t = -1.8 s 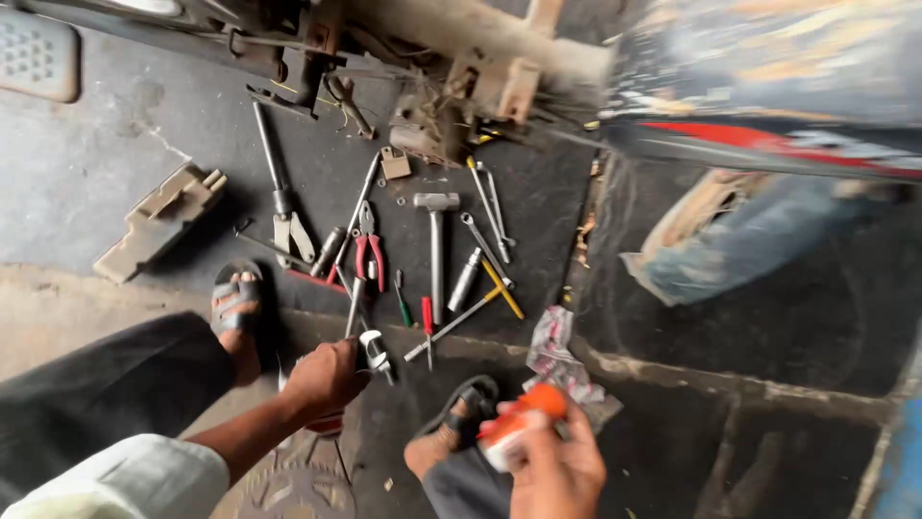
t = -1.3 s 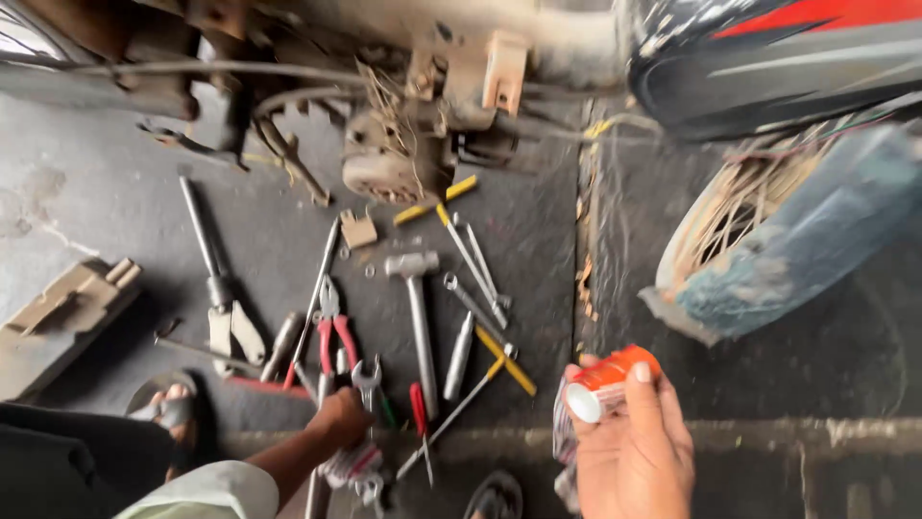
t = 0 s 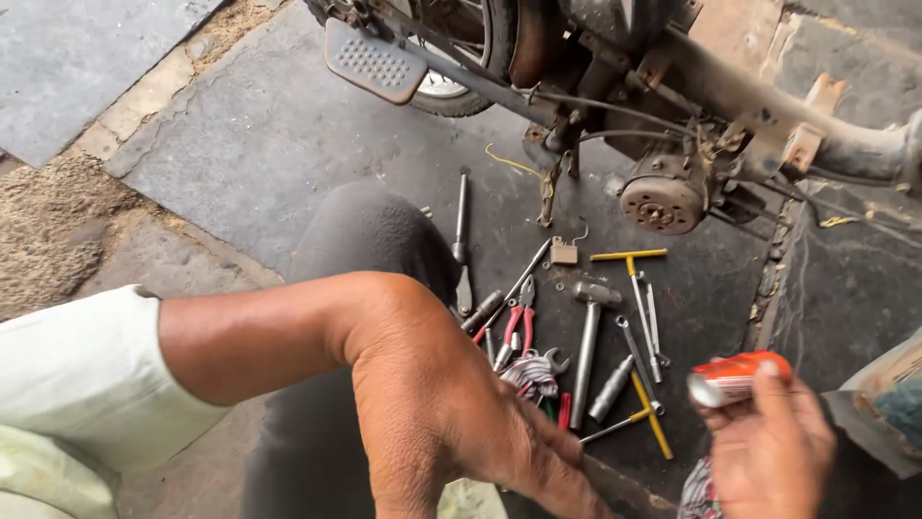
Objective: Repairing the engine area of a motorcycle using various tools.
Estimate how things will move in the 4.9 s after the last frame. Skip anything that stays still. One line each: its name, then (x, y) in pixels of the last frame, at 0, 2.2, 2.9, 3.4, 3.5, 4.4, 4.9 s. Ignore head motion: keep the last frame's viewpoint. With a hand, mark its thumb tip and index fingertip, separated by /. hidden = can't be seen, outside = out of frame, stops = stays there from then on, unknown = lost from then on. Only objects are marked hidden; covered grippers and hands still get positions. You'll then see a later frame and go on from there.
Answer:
small spray can: (723, 383) hidden (623, 391) (593, 400) stops
orange plastic cap: (769, 371) hidden (613, 354) (618, 266) (621, 276) (620, 287) (626, 292)
left hand: outside (632, 357)/(603, 353) (649, 355)/(625, 371) (603, 236)/(628, 277) (602, 243)/(639, 284) (584, 261)/(621, 279) (598, 270)/(634, 278)
right hand: (762, 364)/(747, 362) (561, 391)/(580, 361) (590, 387)/(603, 357) (602, 402)/(592, 375) (585, 399)/(595, 386) (609, 408)/(606, 377) (606, 395)/(602, 378)

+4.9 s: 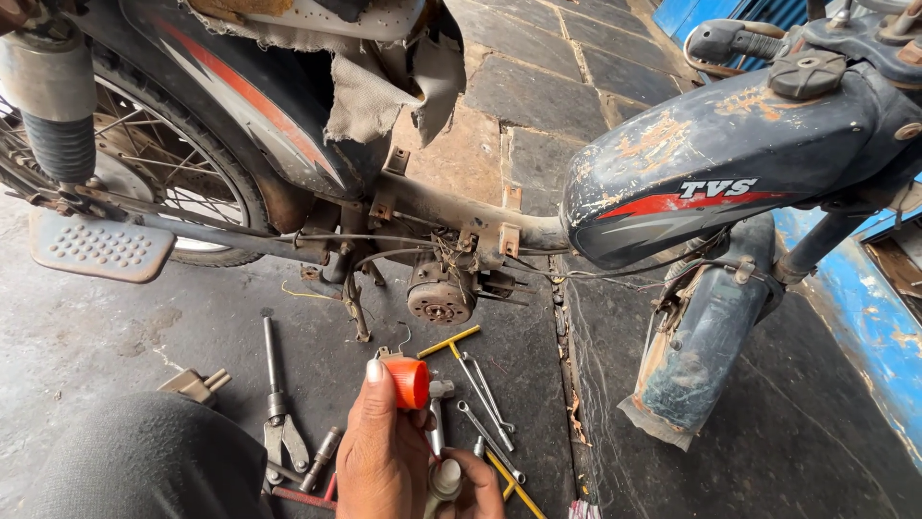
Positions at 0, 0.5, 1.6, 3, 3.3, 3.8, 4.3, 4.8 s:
small spray can: (442, 489) (441, 480) (447, 475) (465, 508) (467, 493) (467, 434) stops
orange plastic cap: (406, 383) (408, 391) (384, 445) hidden hidden hidden hidden (306, 376)
thin red spray straw: hidden hidden (433, 451) hidden (455, 440) (463, 392) (465, 396) (468, 400)
left hand: (369, 374)/(412, 364) (364, 380)/(403, 370) (427, 464)/(425, 450) (422, 484)/(435, 473) (329, 324)/(335, 325) (322, 322)/(332, 322) (327, 335)/(333, 335) (325, 343)/(331, 343)
right hand: (453, 475)/(448, 456) (447, 479)/(449, 446) (473, 470)/(460, 435) (472, 480)/(455, 455) (483, 465)/(478, 436) (445, 437)/(477, 413) (446, 431)/(474, 416) (445, 436)/(472, 423)

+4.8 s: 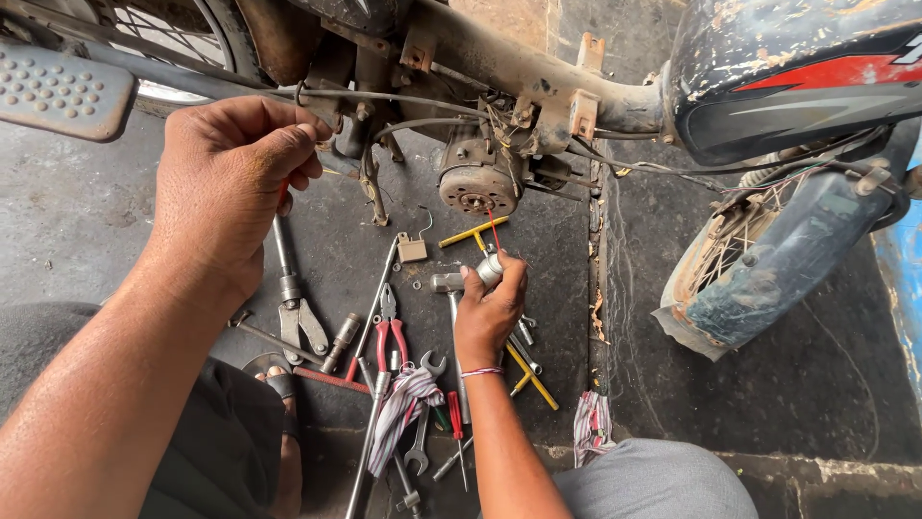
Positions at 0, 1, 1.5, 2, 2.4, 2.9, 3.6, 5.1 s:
small spray can: (490, 271) (491, 272) (482, 327) (518, 363) (596, 385) (575, 368) (517, 346) (540, 388)
orange plastic cap: (288, 182) (285, 189) (375, 215) (493, 283) (546, 316) hidden hidden (520, 354)
thin red spray straw: (494, 231) (490, 234) (504, 285) (463, 354) (532, 367) (553, 345) hidden hidden
left hand: (313, 134)/(323, 137) (316, 138)/(323, 138) (395, 206)/(389, 202) (495, 297)/(504, 281) (571, 280)/(571, 304) (579, 382)/(561, 371) (511, 370)/(518, 343) (562, 397)/(557, 380)
right hand: (464, 267)/(497, 256) (465, 270)/(501, 257) (500, 324)/(495, 311) (509, 373)/(525, 334) (592, 405)/(604, 340) (558, 364)/(560, 329) (507, 344)/(497, 322) (499, 372)/(557, 356)

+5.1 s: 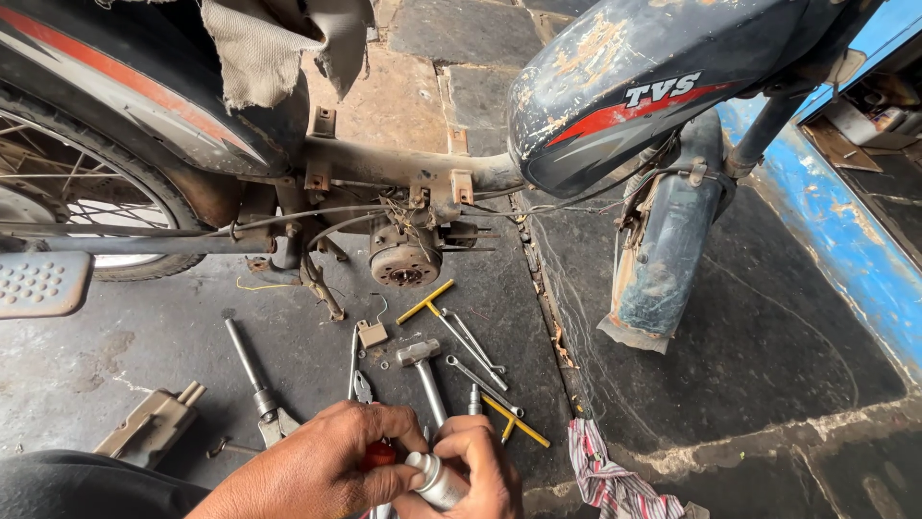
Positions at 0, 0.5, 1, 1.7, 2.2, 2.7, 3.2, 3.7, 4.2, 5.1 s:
small spray can: (439, 483) (453, 499) (446, 497) (449, 494) (439, 511) (440, 512) (443, 513) (443, 505) (444, 498) (443, 474)
orange plastic cap: (379, 456) (385, 465) (391, 459) (390, 458) (373, 462) (384, 477) (389, 483) (386, 477) (377, 462) (373, 420)
thin red spray straw: hidden hidden hidden hidden (466, 502) (455, 494) (446, 497) (436, 502) (445, 496) (417, 462)
left hand: (416, 481)/(421, 468) (416, 492)/(420, 481) (428, 493)/(431, 485) (442, 466)/(426, 480) (411, 497)/(441, 455) (402, 507)/(431, 475) (402, 507)/(428, 479) (403, 499)/(431, 472) (409, 500)/(432, 470) (396, 487)/(405, 467)
right hand: (402, 479)/(446, 448) (427, 497)/(446, 465) (471, 471)/(459, 473) (465, 443)/(462, 460) (454, 440)/(433, 477) (457, 434)/(436, 474) (442, 439)/(430, 477) (441, 441)/(437, 480) (445, 433)/(435, 469) (431, 454)/(425, 454)

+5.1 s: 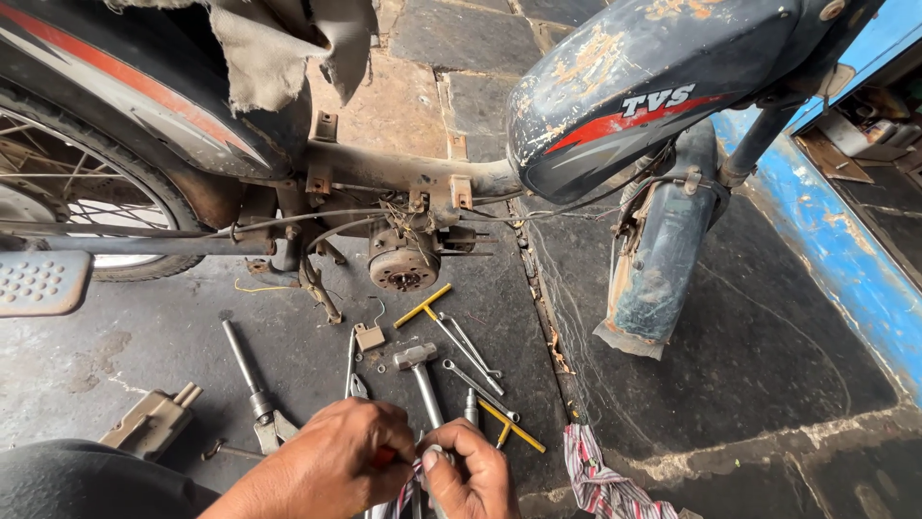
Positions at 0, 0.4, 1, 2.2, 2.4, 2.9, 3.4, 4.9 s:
small spray can: (444, 476) (478, 437) (432, 440) (434, 460) (423, 458) (425, 475) (443, 467) (479, 449)
orange plastic cap: (375, 424) (374, 406) (395, 400) (404, 422) (410, 422) (396, 423) (392, 447) outside
thin red spray straw: (416, 463) (385, 363) (392, 382) (413, 393) (423, 412) (451, 487) hidden hidden
red and white striped rag: (376, 481) (376, 481) (376, 481) (376, 481) (376, 481) (376, 481) (376, 481) outside
left hand: (396, 487)/(405, 467) (394, 386)/(399, 395) (368, 362)/(386, 367) (411, 403)/(414, 405) (395, 393)/(406, 382) (419, 423)/(407, 385) (438, 453)/(425, 411) (330, 376)/(300, 333)
right hand: (431, 456)/(425, 456) (527, 395)/(501, 398) (415, 439)/(434, 413) (418, 445)/(430, 438) (438, 441)/(446, 443) (425, 455)/(431, 463) (417, 495)/(432, 452) outside

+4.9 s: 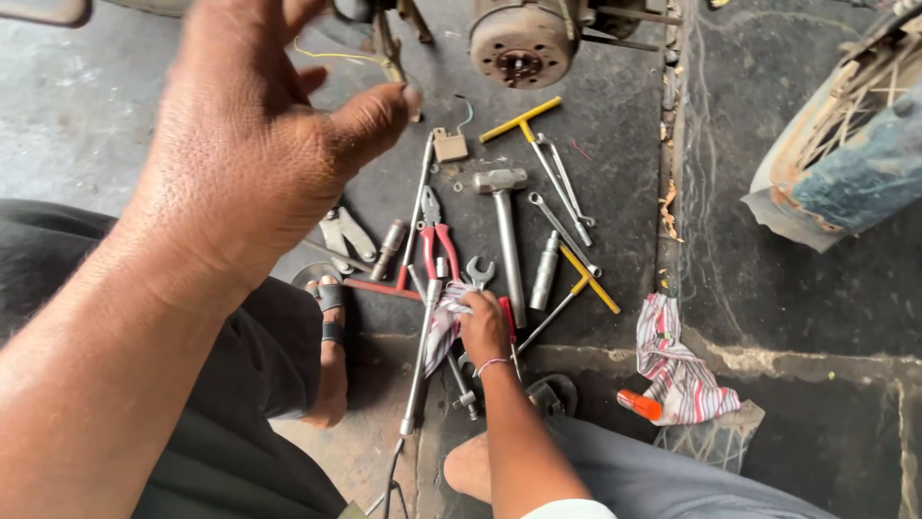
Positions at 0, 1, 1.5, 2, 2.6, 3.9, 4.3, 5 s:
red and white striped rag: (447, 320) (475, 286) stops
steel flywheel puller with crossbar: (388, 251) (441, 120) (467, 55) (481, 24) (498, 13) (497, 21) (495, 17) (470, 17)
left hand: (402, 88)/outside (415, 146)/(408, 77) (434, 207)/(439, 158) (489, 197)/(478, 145) (486, 182)/(494, 148) (479, 181)/(490, 145) (481, 184)/(492, 142) (494, 152)/(488, 142)
right hand: (463, 314)/(465, 293) (418, 237)/(421, 230) (464, 130)/(470, 146) (506, 88)/(496, 104) (509, 89)/(492, 110) (518, 89)/(494, 104) (504, 90)/(499, 100) (500, 187)/(496, 196)

